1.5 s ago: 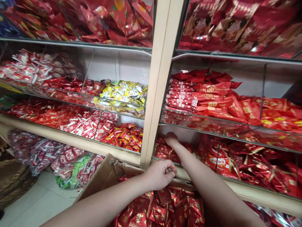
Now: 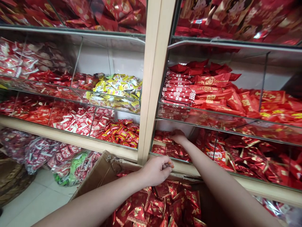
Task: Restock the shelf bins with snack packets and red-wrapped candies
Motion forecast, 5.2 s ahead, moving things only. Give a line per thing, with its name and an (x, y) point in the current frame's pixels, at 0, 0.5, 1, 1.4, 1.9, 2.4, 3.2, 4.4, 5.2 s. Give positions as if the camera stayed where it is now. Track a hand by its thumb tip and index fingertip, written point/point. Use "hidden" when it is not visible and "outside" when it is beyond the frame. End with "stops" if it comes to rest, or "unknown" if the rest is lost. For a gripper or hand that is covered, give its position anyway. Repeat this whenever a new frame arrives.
red and gold candy packet: (159, 149) (159, 149) (158, 148) (168, 136) (164, 154) (177, 137) hidden hidden hidden
left hand: (172, 170)/(174, 171) (171, 170)/(173, 170) (171, 170)/(173, 171) (171, 167)/(173, 160) (174, 163)/(172, 155) (171, 156)/(171, 154) (174, 162)/(173, 159) (174, 162)/(172, 159) (173, 158)/(175, 154)
right hand: (169, 137)/(171, 138) (165, 142)/(162, 132) (156, 151)/(157, 147) (164, 134)/(166, 133) (171, 154)/(166, 147) (180, 138)/(182, 138) (179, 140)/(179, 139) (172, 135)/(172, 136) (177, 141)/(177, 141)

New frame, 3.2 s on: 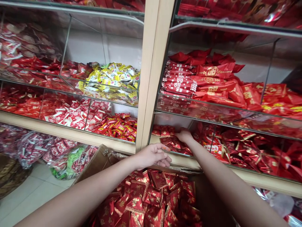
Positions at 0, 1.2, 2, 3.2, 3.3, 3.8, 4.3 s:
left hand: (171, 155)/(170, 152) (171, 155)/(169, 152) (170, 152)/(173, 147) (163, 157)/(170, 151) stops
right hand: (176, 134)/(177, 133) (170, 130)/(169, 130) (175, 135)/(175, 135) (183, 132)/(181, 132) (182, 132)/(181, 132) (184, 129)/(187, 130) (182, 133)/(181, 134)

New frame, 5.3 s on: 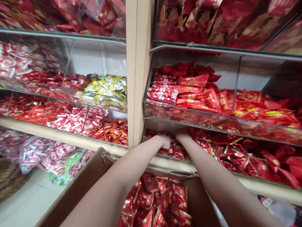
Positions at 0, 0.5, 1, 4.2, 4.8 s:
left hand: (170, 147)/(175, 144) (174, 147)/(176, 143) (177, 153)/(177, 145) (151, 184)/(163, 166) (161, 173)/(163, 162)
right hand: (178, 133)/(177, 134) (176, 136)/(175, 137) (177, 136)/(176, 138) (164, 216)/(153, 205) (171, 166)/(170, 171)

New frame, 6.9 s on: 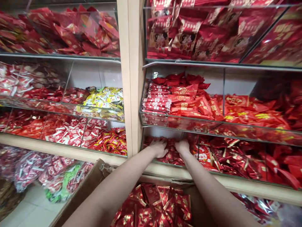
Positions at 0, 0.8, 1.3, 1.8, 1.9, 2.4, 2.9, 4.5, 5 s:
red and gold candy packet: hidden hidden hidden hidden hidden (167, 200) (163, 185) hidden hidden
left hand: (169, 150)/(169, 140) (169, 153)/(166, 142) (169, 151)/(167, 141) (172, 147)/(172, 139) (170, 147)/(171, 139) (152, 201)/(162, 190) (165, 197)/(164, 171) (175, 149)/(174, 140) (175, 150)/(171, 139)
right hand: (176, 142)/(174, 142) (171, 144)/(170, 140) (174, 142)/(173, 138) (173, 145)/(171, 139) (174, 144)/(171, 139) outside/(167, 217) (166, 173)/(166, 176) (176, 143)/(176, 144) (177, 145)/(176, 143)

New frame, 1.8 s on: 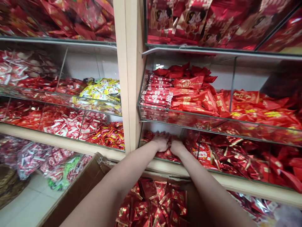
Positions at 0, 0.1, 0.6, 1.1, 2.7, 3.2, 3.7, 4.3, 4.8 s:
red and gold candy packet: hidden hidden (162, 197) (158, 182) hidden hidden hidden hidden hidden
left hand: (170, 144)/(171, 136) (168, 143)/(170, 136) (146, 197)/(158, 187) (160, 195)/(161, 169) (174, 146)/(173, 137) (173, 147)/(169, 136) (167, 142)/(160, 133) (156, 148)/(155, 135) (159, 149)/(159, 133)
right hand: (172, 142)/(170, 136) (172, 141)/(170, 136) (166, 224)/(161, 212) (162, 171)/(162, 173) (175, 140)/(175, 141) (175, 142)/(175, 140) (177, 142)/(175, 143) (164, 145)/(163, 140) (164, 144)/(162, 140)

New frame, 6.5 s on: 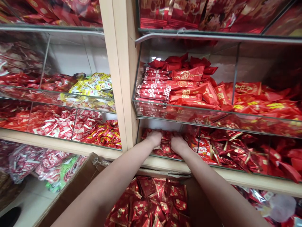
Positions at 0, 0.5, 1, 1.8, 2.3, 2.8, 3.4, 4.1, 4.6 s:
right hand: (175, 141)/(172, 135) (175, 140)/(173, 134) (174, 141)/(171, 133) (166, 141)/(160, 135) (165, 140)/(161, 134) (165, 137)/(162, 132) (165, 139)/(161, 132) stops

